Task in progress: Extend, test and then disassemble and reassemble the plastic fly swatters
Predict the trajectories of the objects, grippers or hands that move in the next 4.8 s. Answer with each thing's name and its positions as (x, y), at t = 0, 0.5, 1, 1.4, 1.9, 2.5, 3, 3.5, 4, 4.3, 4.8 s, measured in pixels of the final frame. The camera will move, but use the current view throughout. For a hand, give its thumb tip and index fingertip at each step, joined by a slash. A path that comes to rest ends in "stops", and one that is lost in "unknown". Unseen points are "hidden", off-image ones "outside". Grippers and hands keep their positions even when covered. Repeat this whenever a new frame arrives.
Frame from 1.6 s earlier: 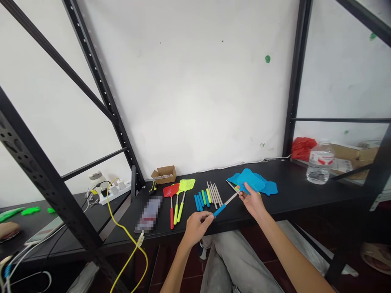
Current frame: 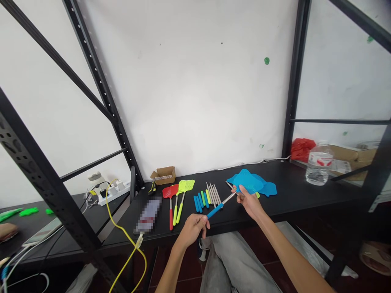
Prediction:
blue fly swatter: (232, 195) (231, 196) (225, 202) (221, 199) (221, 197) (184, 191) (190, 198) stops
blue handle grip: (195, 203) (195, 203) (195, 203) (195, 203) (195, 203) (195, 203) (195, 203) (195, 203) (196, 202) (197, 201) (209, 202)
metal telescopic rod: (217, 195) (217, 195) (217, 195) (217, 195) (217, 195) (217, 195) (217, 195) (217, 195) (219, 194) (220, 194) (233, 180)
left hand: (207, 215)/(210, 231) (209, 214)/(211, 229) (214, 223)/(212, 230) (209, 214)/(213, 229) (207, 212)/(211, 228) (179, 207)/(179, 206) (189, 211)/(189, 206) (199, 212)/(201, 208) (198, 211)/(200, 207) (193, 207)/(195, 202) (203, 207)/(208, 203)
right hand: (239, 187)/(235, 187) (237, 188)/(232, 189) (227, 197)/(224, 200) (229, 195)/(224, 197) (232, 194)/(227, 196) (233, 192)/(229, 195) (232, 192)/(228, 196) (220, 201)/(223, 204) (220, 203)/(226, 207) (224, 194)/(227, 205) (231, 189)/(228, 190)

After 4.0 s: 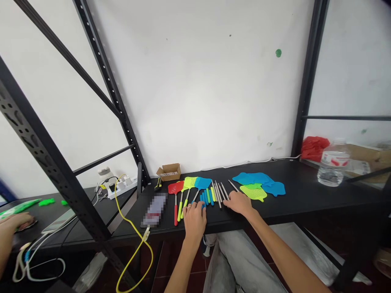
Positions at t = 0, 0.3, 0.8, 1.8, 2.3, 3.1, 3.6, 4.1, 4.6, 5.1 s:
blue handle grip: (202, 199) (202, 197) (215, 199) (212, 198) (215, 202) (218, 204) stops
metal telescopic rod: (225, 192) (226, 192) (239, 178) (247, 189) (241, 189) (239, 189) (239, 189) (240, 189) (238, 191) (235, 193)
left hand: (203, 207)/(205, 204) (198, 203)/(200, 198) (208, 204)/(213, 200) (208, 207)/(212, 199) (210, 208)/(214, 202) (211, 211)/(217, 204) (211, 212)/(217, 205) (211, 212)/(216, 204) (212, 211)/(218, 206) (212, 210)/(219, 207)
right hand: (225, 201)/(231, 205) (229, 192)/(232, 203) (237, 187)/(234, 188) (239, 188)/(240, 191) (239, 188)/(235, 189) (237, 190)/(233, 192) (236, 190)/(233, 193) (236, 190)/(233, 192) (233, 193)/(230, 194) (228, 199)/(226, 201)

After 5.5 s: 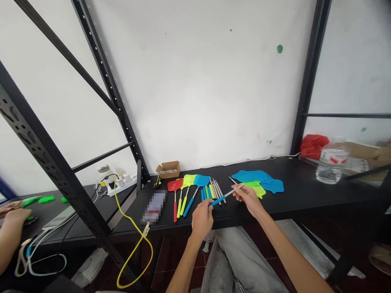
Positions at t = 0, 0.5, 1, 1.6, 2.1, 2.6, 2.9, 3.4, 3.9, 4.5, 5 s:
blue handle grip: (218, 201) (216, 201) (216, 202) (217, 203) (213, 207) stops
metal telescopic rod: (233, 191) (232, 191) (231, 192) (232, 195) (226, 199) stops
blue swatter head: (274, 186) (274, 186) (274, 186) (274, 186) (274, 186) (274, 186) (270, 185) (270, 185) (270, 186) (277, 201) (273, 194)
right hand: (235, 187)/(232, 187) (234, 188)/(232, 190) (233, 188)/(238, 198) (232, 189)/(238, 200) (227, 195)/(232, 208) unknown

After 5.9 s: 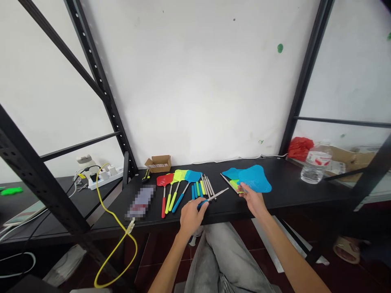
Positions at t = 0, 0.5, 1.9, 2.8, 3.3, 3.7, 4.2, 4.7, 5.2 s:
blue swatter head: (254, 179) (244, 181) (244, 181) (242, 180) (239, 178) (239, 178) (238, 179) (237, 179) (235, 180)
right hand: (241, 183)/(242, 184) (236, 186)/(234, 186) (235, 187)/(233, 191) (240, 184)/(237, 188) (254, 181)/(244, 178) (252, 181)/(242, 179) (249, 182)/(242, 177) (246, 182)/(242, 177) (244, 183)/(240, 177)

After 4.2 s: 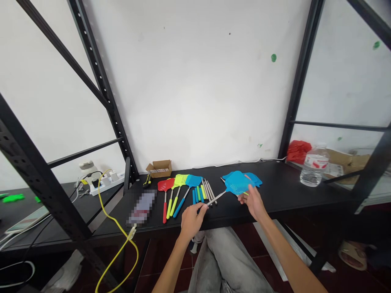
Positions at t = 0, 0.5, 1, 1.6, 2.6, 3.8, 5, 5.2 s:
blue handle grip: (201, 210) (200, 210) (199, 210) (199, 211) (191, 199) hidden (174, 210) (174, 210)
metal telescopic rod: (217, 197) (215, 199) (215, 198) (214, 199) (200, 186) (182, 194) stops
blue swatter head: (238, 182) (236, 183) (234, 184) (233, 184) (213, 169) (185, 180) stops
left hand: (206, 204)/(208, 209) (205, 204)/(208, 209) (205, 204)/(207, 209) (205, 205)/(207, 208) (192, 201)/(194, 193) (183, 206)/(186, 199) (194, 207)/(198, 200) (193, 206)/(196, 198)
right hand: (249, 186)/(242, 181) (246, 186)/(242, 181) (244, 187)/(240, 181) (242, 187)/(239, 180) (241, 187)/(238, 180) (237, 189)/(232, 186) (214, 195)/(220, 199) (216, 195)/(221, 200)

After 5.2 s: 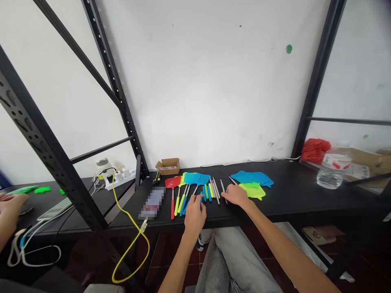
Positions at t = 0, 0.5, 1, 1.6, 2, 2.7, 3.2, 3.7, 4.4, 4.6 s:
blue handle grip: (201, 197) (200, 197) (200, 201) (211, 200) (210, 201) (211, 201) (212, 201) (212, 199) (212, 203) (213, 204)
metal telescopic rod: (224, 190) (231, 183) (237, 182) (236, 185) (235, 186) stops
left hand: (201, 203)/(204, 195) (198, 202)/(201, 192) (201, 205)/(206, 197) (204, 207)/(210, 200) (204, 206)/(210, 201) (202, 201)/(209, 198) (203, 200)/(207, 199) (206, 202)/(209, 198) (208, 208)/(212, 203) (208, 208)/(213, 204)
right hand: (224, 193)/(229, 198) (230, 186)/(230, 192) (231, 186)/(228, 186) (232, 186)/(227, 189) (231, 187)/(226, 190) (231, 186)/(226, 191) (230, 186)/(226, 190) (230, 186)/(225, 189) (229, 187)/(226, 193) (229, 187)/(225, 194)

